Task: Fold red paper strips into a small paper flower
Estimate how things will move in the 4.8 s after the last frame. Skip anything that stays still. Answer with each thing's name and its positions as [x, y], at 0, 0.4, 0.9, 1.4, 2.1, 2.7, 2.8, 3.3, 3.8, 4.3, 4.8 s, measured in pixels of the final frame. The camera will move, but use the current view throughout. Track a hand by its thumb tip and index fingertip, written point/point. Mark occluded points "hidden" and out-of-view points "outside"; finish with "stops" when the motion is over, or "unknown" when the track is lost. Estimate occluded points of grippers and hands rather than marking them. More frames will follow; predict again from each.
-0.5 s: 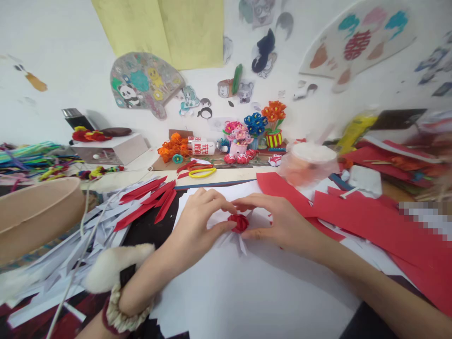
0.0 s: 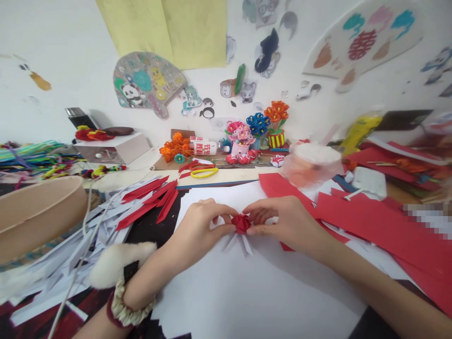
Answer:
left hand: [236, 226]/[242, 221] [237, 224]/[245, 221] [233, 224]/[240, 211] [232, 225]/[236, 210] [236, 225]/[238, 210] [235, 232]/[237, 218] [235, 231]/[238, 218] [236, 228]/[236, 220] [237, 221]/[233, 215] [237, 220]/[238, 222] [240, 230]/[228, 227]
right hand: [247, 232]/[243, 219] [246, 233]/[240, 215] [245, 231]/[240, 220] [245, 232]/[239, 222] [247, 229]/[239, 222] [248, 228]/[237, 219] [250, 222]/[235, 219] [245, 237]/[238, 226] [244, 235]/[235, 224] [248, 235]/[236, 225] [246, 233]/[237, 205]

